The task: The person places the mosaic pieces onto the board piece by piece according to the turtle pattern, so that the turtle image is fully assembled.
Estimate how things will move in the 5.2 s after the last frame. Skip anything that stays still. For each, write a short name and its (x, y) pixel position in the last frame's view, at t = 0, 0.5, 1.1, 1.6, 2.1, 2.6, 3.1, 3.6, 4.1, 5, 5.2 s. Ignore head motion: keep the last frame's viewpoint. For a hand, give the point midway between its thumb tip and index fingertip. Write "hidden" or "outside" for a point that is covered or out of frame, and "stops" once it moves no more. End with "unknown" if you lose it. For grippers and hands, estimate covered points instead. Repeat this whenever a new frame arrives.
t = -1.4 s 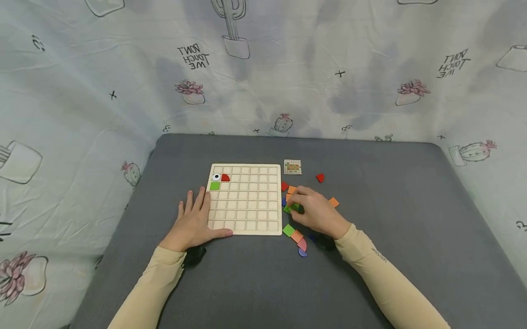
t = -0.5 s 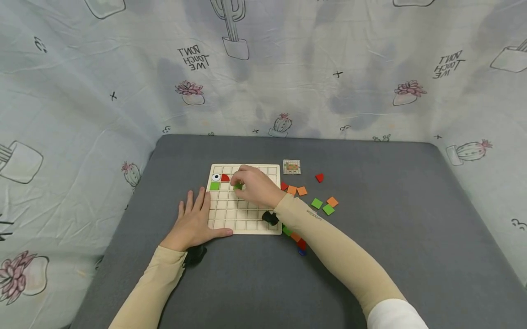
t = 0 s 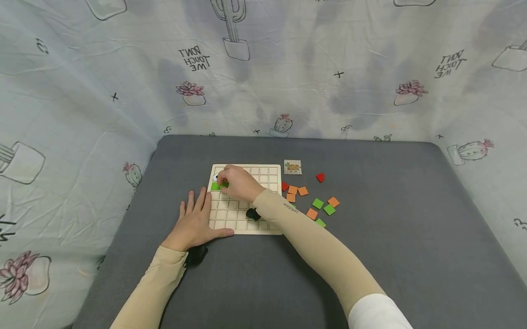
right hand: (216, 188) (216, 187) (219, 187) (220, 186) (222, 185) (244, 185) (267, 188) (284, 196) (289, 203) (285, 211) (286, 210)

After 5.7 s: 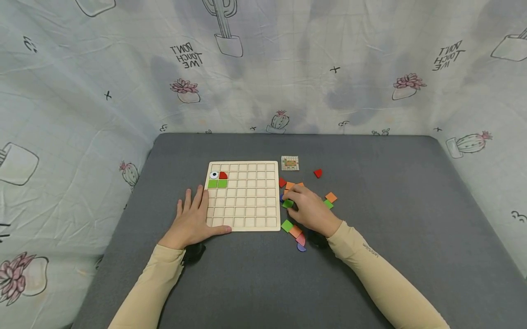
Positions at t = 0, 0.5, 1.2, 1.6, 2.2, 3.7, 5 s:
green square tile: (288, 204) (286, 202) (281, 201) (264, 197) (231, 189) (221, 192) (221, 193)
right hand: (284, 206) (283, 205) (277, 206) (259, 202) (226, 191) (215, 195) (240, 187)

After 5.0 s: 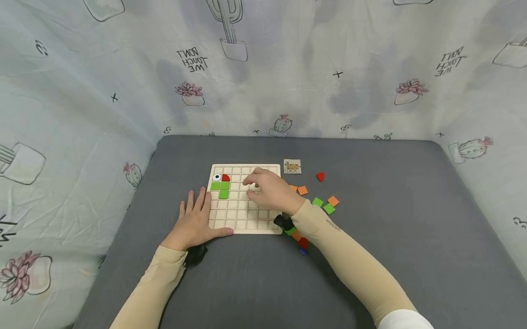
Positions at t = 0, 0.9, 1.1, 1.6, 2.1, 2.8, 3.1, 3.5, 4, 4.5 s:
red quarter-circle tile: (320, 176) (320, 176) (320, 176) (321, 178) (319, 180) (317, 182) (317, 182) (310, 180) (284, 185) (244, 194)
right hand: (243, 189) (300, 176) (307, 175) (315, 177) (315, 180) (313, 184) (312, 185) (304, 182) (277, 187) (239, 198)

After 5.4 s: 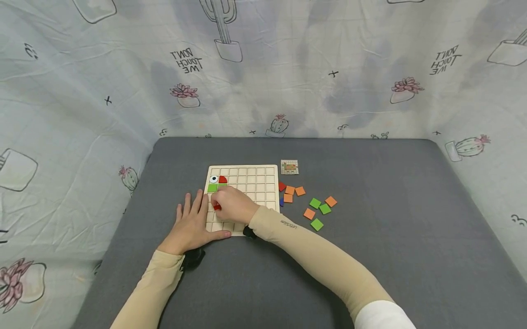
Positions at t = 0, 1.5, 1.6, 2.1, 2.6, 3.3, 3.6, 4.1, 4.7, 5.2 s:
right hand: (212, 211) (215, 207) (215, 207) (222, 205) (245, 199) (278, 190) (286, 186) (294, 189) (294, 192) (295, 195)

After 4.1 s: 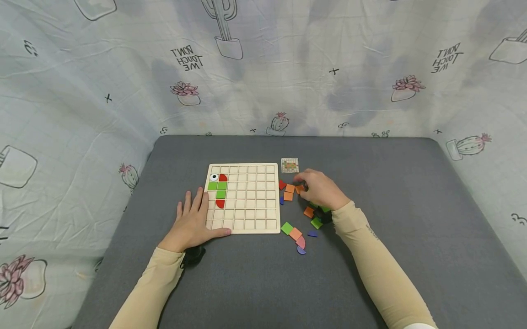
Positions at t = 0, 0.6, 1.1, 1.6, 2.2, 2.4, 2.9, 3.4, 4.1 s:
orange square tile: (300, 189) (300, 189) (300, 189) (299, 185) (274, 183) (258, 185) (237, 190) (231, 192) (231, 194)
right hand: (294, 188) (294, 191) (295, 193) (292, 189) (267, 187) (252, 190) (230, 195) (223, 196) (226, 197)

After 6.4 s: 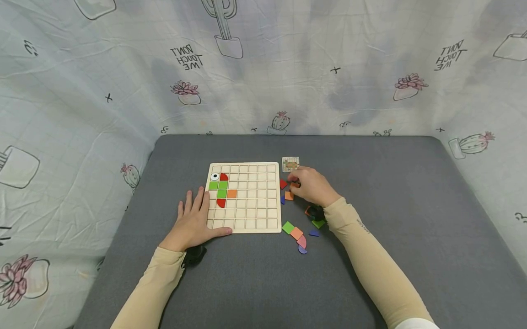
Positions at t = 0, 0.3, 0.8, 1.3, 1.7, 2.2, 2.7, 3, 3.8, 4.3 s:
orange square tile: (295, 185) (295, 186) (295, 186) (292, 185) (285, 186) (262, 192) (244, 199) (235, 200) (229, 202) (231, 203)
right hand: (287, 185) (288, 188) (289, 189) (286, 189) (278, 191) (255, 198) (237, 204) (228, 206) (224, 207) (224, 206)

